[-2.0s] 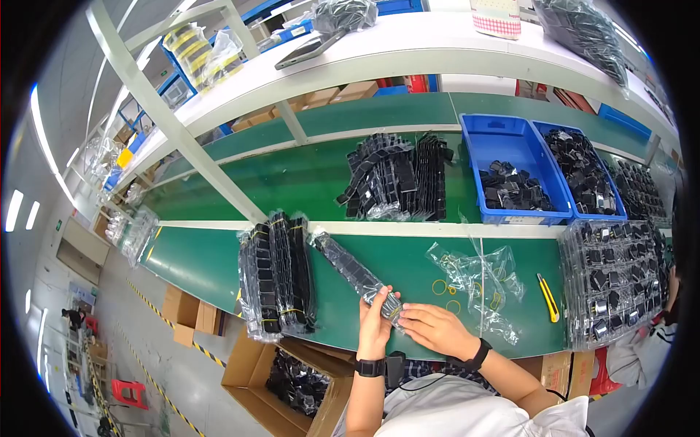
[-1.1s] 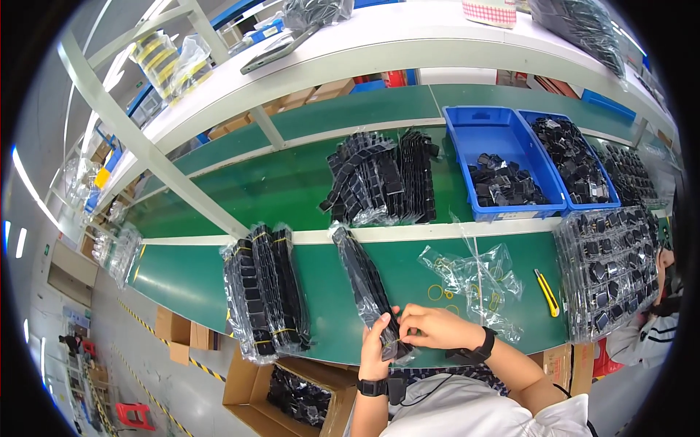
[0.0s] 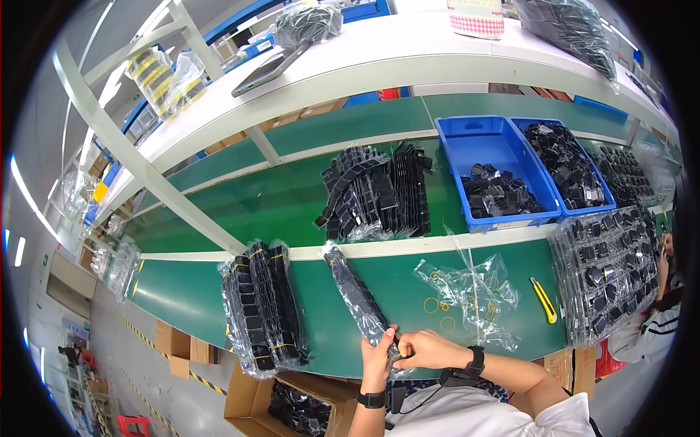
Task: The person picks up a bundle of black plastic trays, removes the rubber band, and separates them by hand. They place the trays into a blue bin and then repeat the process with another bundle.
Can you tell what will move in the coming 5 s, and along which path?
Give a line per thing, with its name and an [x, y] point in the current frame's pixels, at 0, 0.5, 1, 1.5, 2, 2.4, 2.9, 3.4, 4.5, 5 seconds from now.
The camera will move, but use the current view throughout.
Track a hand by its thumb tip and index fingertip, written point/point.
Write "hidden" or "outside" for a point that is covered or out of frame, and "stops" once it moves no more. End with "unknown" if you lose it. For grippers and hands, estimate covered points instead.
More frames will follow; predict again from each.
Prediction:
bundle of black plastic strips: [360, 303] [355, 304] [350, 307] [345, 310] [338, 313] [340, 309] [345, 311] [375, 322] [393, 301] [373, 309]
yellow rubber band: [394, 359] [390, 364] [390, 363] [391, 364] [422, 345] [445, 329] hidden hidden hidden [431, 322]
yellow rubber band: hidden hidden hidden hidden hidden hidden [302, 273] hidden [436, 315] [406, 344]
left hand: [391, 329]/[385, 324] [384, 326]/[377, 322] [378, 329]/[374, 328] [368, 327]/[375, 327] [356, 321]/[359, 321] [361, 315]/[364, 315] [352, 325]/[367, 314] [406, 363]/[390, 344] [367, 331]/[368, 326] [359, 317]/[396, 312]
right hand: [394, 366]/[411, 356] [398, 373]/[409, 359] [396, 374]/[414, 359] [396, 374]/[405, 366] [400, 375]/[410, 372] [428, 331]/[436, 327] [425, 344]/[424, 340] [414, 331]/[415, 296] [423, 330]/[450, 306] [421, 363]/[421, 334]

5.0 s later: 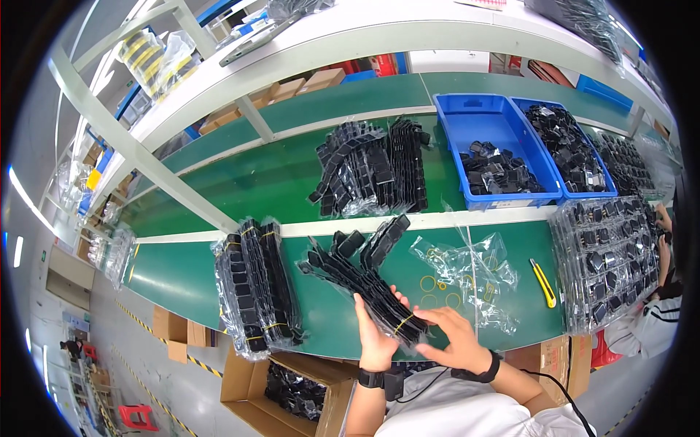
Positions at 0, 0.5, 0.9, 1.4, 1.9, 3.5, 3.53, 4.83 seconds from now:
bundle of black plastic strips: [370, 286] [368, 288] [365, 288] [360, 289] [352, 284] [351, 293] [351, 293] [344, 292]
yellow rubber band: [404, 323] [395, 333] [390, 339] [385, 337] hidden [397, 324] [397, 325] [441, 346]
left hand: [355, 295]/[393, 290] [371, 295]/[385, 292] [377, 298]/[381, 299] [367, 295]/[371, 298] [354, 293]/[368, 299] [342, 298]/[364, 297] [342, 298]/[365, 297] [328, 298]/[357, 294]
right hand: [419, 344]/[419, 313] [411, 336]/[403, 326] [404, 333]/[404, 329] [395, 338]/[399, 328] [394, 343]/[393, 341] [419, 342]/[414, 338] [419, 341]/[413, 338] [431, 321]/[427, 309]

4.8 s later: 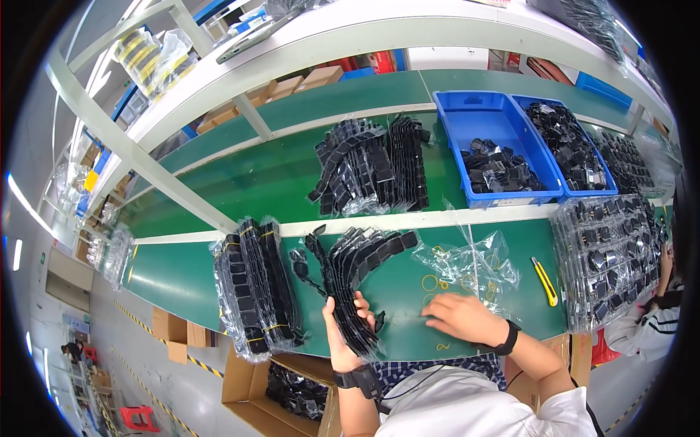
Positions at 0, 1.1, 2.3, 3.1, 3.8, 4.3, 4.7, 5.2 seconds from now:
bundle of black plastic strips: [345, 293] [359, 296] [385, 290] [391, 290] [392, 299] [382, 318] [373, 331] [372, 337]
strip of black parts on clear film: hidden hidden hidden [400, 285] [407, 307] [403, 167] [399, 169] [410, 165]
left hand: [328, 299]/[357, 295] [352, 304]/[374, 301] [378, 319]/[403, 306] [391, 315]/[414, 311] [399, 327]/[418, 314] [388, 358]/[407, 346] [374, 369]/[395, 354] [363, 370]/[397, 350]
right hand: [433, 321]/[428, 309] [401, 357]/[404, 334] [373, 264]/[364, 256] [421, 365]/[405, 357] [416, 256]/[418, 254] [399, 95]/[398, 96] [397, 116]/[403, 112] [389, 315]/[384, 338]

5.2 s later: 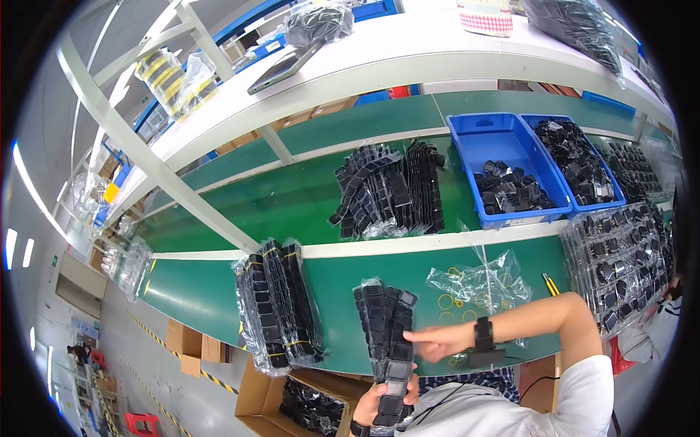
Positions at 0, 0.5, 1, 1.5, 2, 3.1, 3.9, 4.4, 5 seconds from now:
bundle of black plastic strips: [390, 352] [408, 283] [398, 177] [402, 184] [419, 179] [415, 186] stops
bundle of black plastic strips: [261, 314] [261, 314] [261, 314] [261, 314] [261, 314] [261, 303] [258, 298] [513, 298] [573, 278]
yellow rubber band: [277, 354] [277, 354] hidden hidden hidden hidden [284, 359] [469, 378] hidden
left hand: [381, 383]/[414, 365] [413, 316]/[427, 301] [401, 173]/[407, 178] [415, 189]/[390, 195] [422, 198]/[388, 177] [281, 314]/[259, 325] [275, 319]/[262, 323] [467, 358]/[461, 337] [348, 191]/[332, 189]
right hand: [407, 332]/[402, 354] [408, 232]/[390, 244] [396, 126]/[393, 133] [411, 147]/[429, 156] [443, 128]/[440, 119] [525, 339]/[517, 303] [535, 323]/[550, 283] [491, 343]/[479, 322] [550, 319]/[545, 306]

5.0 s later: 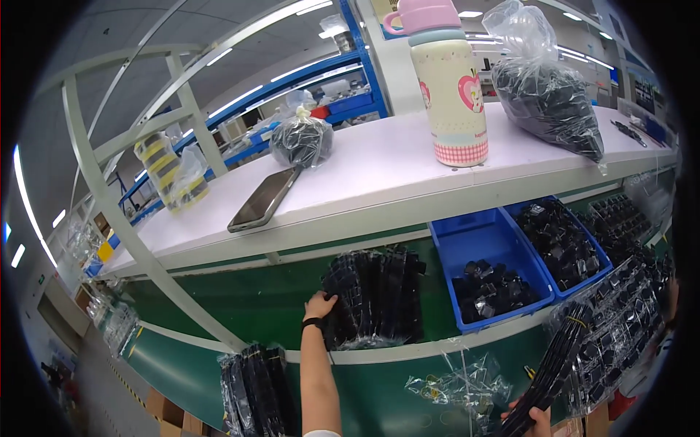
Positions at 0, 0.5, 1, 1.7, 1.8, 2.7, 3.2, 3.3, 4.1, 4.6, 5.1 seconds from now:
bundle of black plastic strips: [552, 366] [540, 362] [540, 370] [471, 390] [459, 400] [395, 394] [384, 405] [383, 407] [372, 402] [357, 360] [357, 376]
strip of black parts on clear film: [334, 284] [318, 270] [348, 282] [349, 323] [349, 323] hidden hidden hidden hidden hidden hidden
left hand: [332, 294]/[317, 291] [318, 264]/[312, 270] [342, 248]/[344, 253] [453, 403]/[460, 394] [447, 407]/[461, 401] [397, 398]/[402, 394] [380, 398]/[391, 396] [380, 398]/[389, 396] [359, 396]/[371, 394] [375, 403]/[391, 399] [368, 397]/[389, 398]
right hand: [530, 406]/[526, 394] [525, 397]/[519, 388] [524, 403]/[517, 391] [467, 425]/[476, 407] [461, 428]/[474, 405] outside outside outside outside outside outside

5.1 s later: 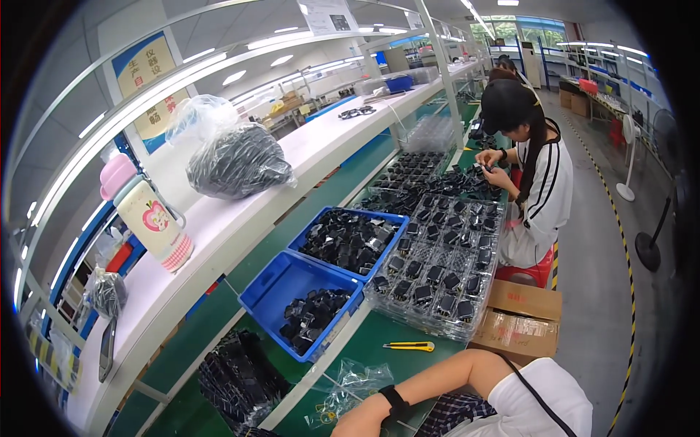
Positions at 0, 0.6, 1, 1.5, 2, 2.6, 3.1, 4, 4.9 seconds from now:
left hand: outside outside outside outside outside/[286, 434] outside/[287, 429] outside/[287, 430] outside/[286, 433] outside

